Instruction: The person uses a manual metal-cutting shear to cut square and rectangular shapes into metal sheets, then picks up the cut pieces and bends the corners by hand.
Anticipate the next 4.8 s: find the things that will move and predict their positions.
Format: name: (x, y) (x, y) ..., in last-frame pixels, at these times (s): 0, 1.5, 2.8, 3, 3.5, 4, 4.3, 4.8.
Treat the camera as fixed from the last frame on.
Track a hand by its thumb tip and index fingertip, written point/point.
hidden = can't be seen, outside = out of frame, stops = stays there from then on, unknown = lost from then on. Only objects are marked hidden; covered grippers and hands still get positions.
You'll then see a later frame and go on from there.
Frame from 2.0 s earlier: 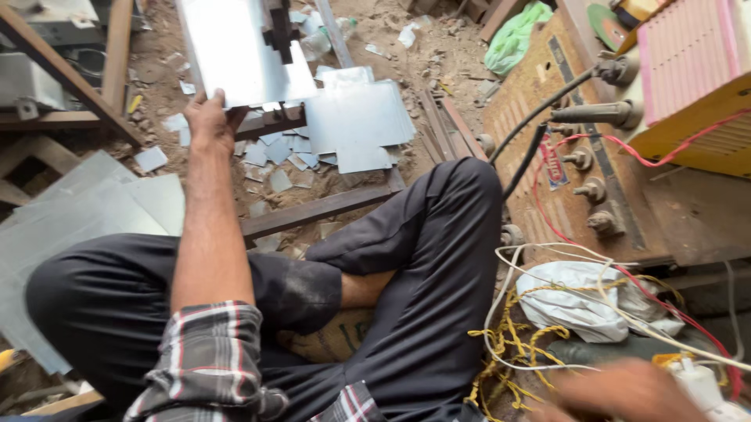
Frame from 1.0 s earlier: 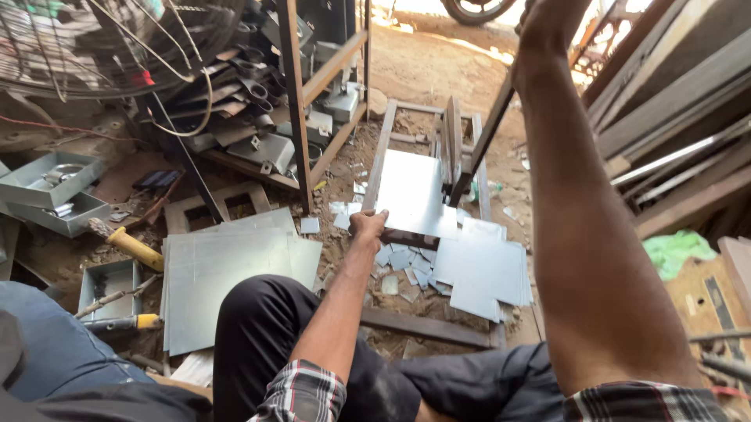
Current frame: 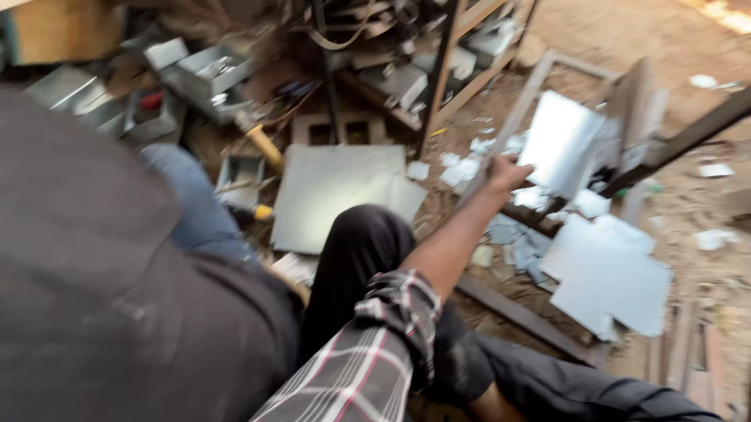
shiny rectangular metal sheet: (563, 145) (541, 160) (538, 153) (539, 160) (541, 156) (537, 157) (538, 158) (540, 162)
long steel shear lever: (686, 138) outside outside outside outside outside outside outside
left hand: (529, 169)/(523, 164) (501, 181)/(497, 175) (495, 173)/(494, 169) (496, 180)/(491, 177) (506, 177)/(500, 172) (501, 177)/(496, 173) (501, 178)/(497, 176) (510, 180)/(501, 176)
right hand: (518, 142)/(509, 147) outside outside outside outside/(736, 45) outside outside/(686, 100) outside

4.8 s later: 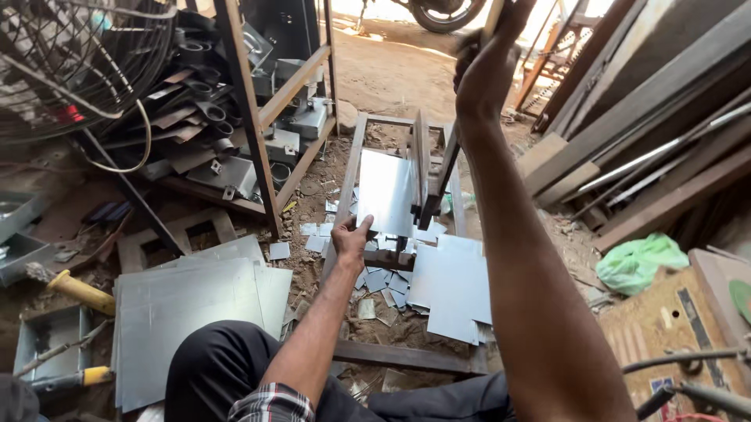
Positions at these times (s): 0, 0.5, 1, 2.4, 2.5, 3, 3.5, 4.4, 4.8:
long steel shear lever: (472, 88) (481, 86) (480, 89) (493, 95) (501, 111) (509, 169) (444, 371) (531, 93) (477, 76)
left hand: (370, 218)/(362, 216) (371, 221)/(359, 222) (369, 225)/(362, 226) (371, 229)/(362, 231) (372, 231)/(361, 232) (375, 234)/(360, 234) (367, 229)/(351, 229) (360, 232)/(358, 239) (346, 260)/(318, 284)
right hand: (520, 25)/(466, 47) (546, 12)/(490, 56) (545, 11)/(492, 51) (556, 46)/(513, 79) (562, 100)/(520, 119) (528, 145)/(484, 183) (477, 322)/(443, 349) (585, 43)/(531, 63) outside/(491, 25)

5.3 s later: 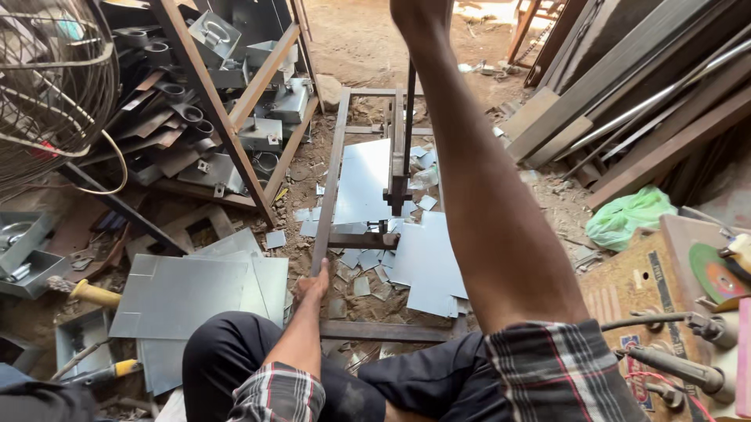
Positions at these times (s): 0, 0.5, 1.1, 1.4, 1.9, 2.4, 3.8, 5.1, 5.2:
shiny rectangular metal sheet: (365, 182) (365, 182) (365, 182) (365, 182) (365, 182) (365, 182) (398, 198) (402, 184) (401, 185)
long steel shear lever: (412, 70) (407, 95) (407, 95) (407, 95) (407, 95) (407, 95) (423, 63) (428, 46) (425, 47)
left hand: (326, 257)/(306, 285) (323, 253)/(301, 279) (325, 257)/(301, 282) (326, 259)/(304, 284) (327, 255)/(318, 278) (323, 253)/(329, 273) (382, 210)/(382, 215) (385, 201)/(382, 209) (386, 202)/(379, 208)
right hand: outside (491, 93)/(484, 92) (513, 275)/(494, 289) (511, 282)/(489, 297) (513, 275)/(490, 290) (517, 272)/(501, 286) outside/(436, 18) stops

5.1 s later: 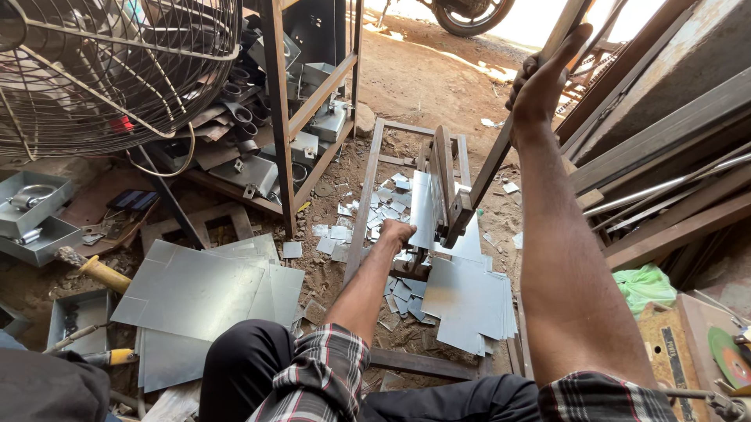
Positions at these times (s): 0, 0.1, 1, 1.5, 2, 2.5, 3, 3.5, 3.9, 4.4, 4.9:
long steel shear lever: (528, 100) (525, 100) (572, 271) (531, 356) (522, 389) (520, 122) (497, 108) (516, 109) (512, 113) (525, 118) (528, 115)
right hand: (580, 42)/(535, 80) (577, 42)/(535, 79) (555, 238)/(510, 255) (530, 308)/(488, 327) (522, 320)/(480, 314) (582, 59)/(536, 78) (483, 170)/(460, 184) (512, 153)/(497, 141) (497, 156)/(489, 148) (519, 152)/(490, 153) (518, 156)/(488, 154)

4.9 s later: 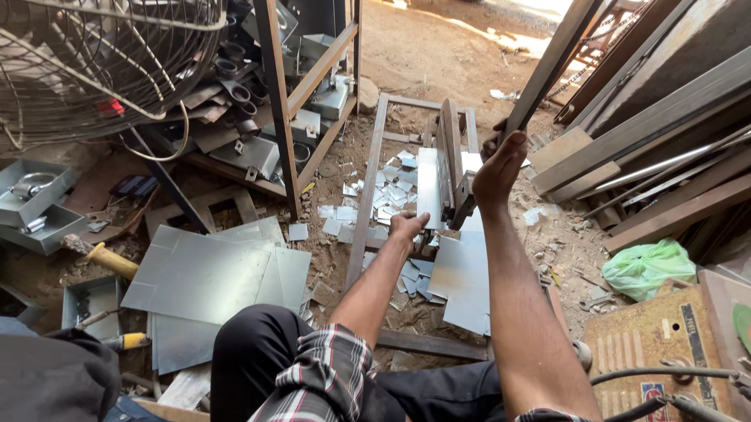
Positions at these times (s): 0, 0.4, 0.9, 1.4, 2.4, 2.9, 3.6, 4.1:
shiny rectangular metal sheet: (439, 190) (437, 188) (440, 187) (431, 191) (392, 179) stops
long steel shear lever: (535, 91) (535, 90) (536, 88) (535, 84) (535, 67) (543, 70) (547, 73) (544, 77)
left hand: (430, 215)/(423, 215) (426, 213)/(421, 220) (429, 212)/(427, 219) (420, 212)/(421, 217) (372, 195)/(361, 200) (373, 187)/(369, 193) stops
right hand: (525, 135)/(494, 134) (523, 135)/(493, 134) (524, 133)/(496, 138) (522, 135)/(495, 131) (532, 111)/(493, 126) (550, 109)/(506, 126) (556, 110)/(509, 128) (555, 115)/(507, 130)

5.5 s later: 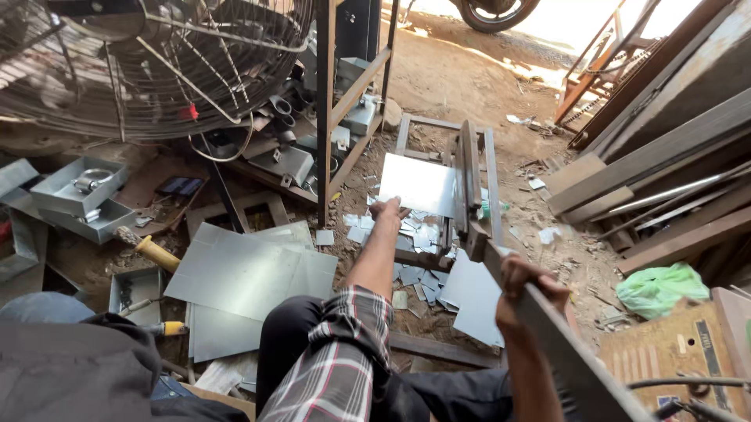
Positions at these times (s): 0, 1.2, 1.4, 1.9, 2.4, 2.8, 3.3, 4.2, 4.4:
shiny rectangular metal sheet: (419, 185) (464, 208) (473, 202) (476, 193) (476, 193) (490, 200) (473, 185) (485, 187) (482, 197)
long steel shear lever: (557, 340) (561, 101) (561, 96) (569, 91) (568, 94) (541, 310) (521, 320) (541, 118) (538, 129)
left hand: (398, 192)/(388, 195) (433, 208)/(430, 203) (434, 207)/(432, 204) (437, 198)/(431, 195) (437, 199)/(432, 196) (445, 203)/(431, 208) (422, 194)/(416, 194) (439, 203)/(421, 206) (435, 207)/(416, 206)
right hand: (549, 275)/(511, 282) (587, 90)/(559, 105) (581, 90)/(559, 103) (591, 93)/(560, 107) (594, 95)/(561, 107) (567, 267)/(538, 285) (520, 255)/(491, 273) (603, 74)/(559, 88) (598, 66)/(564, 85)

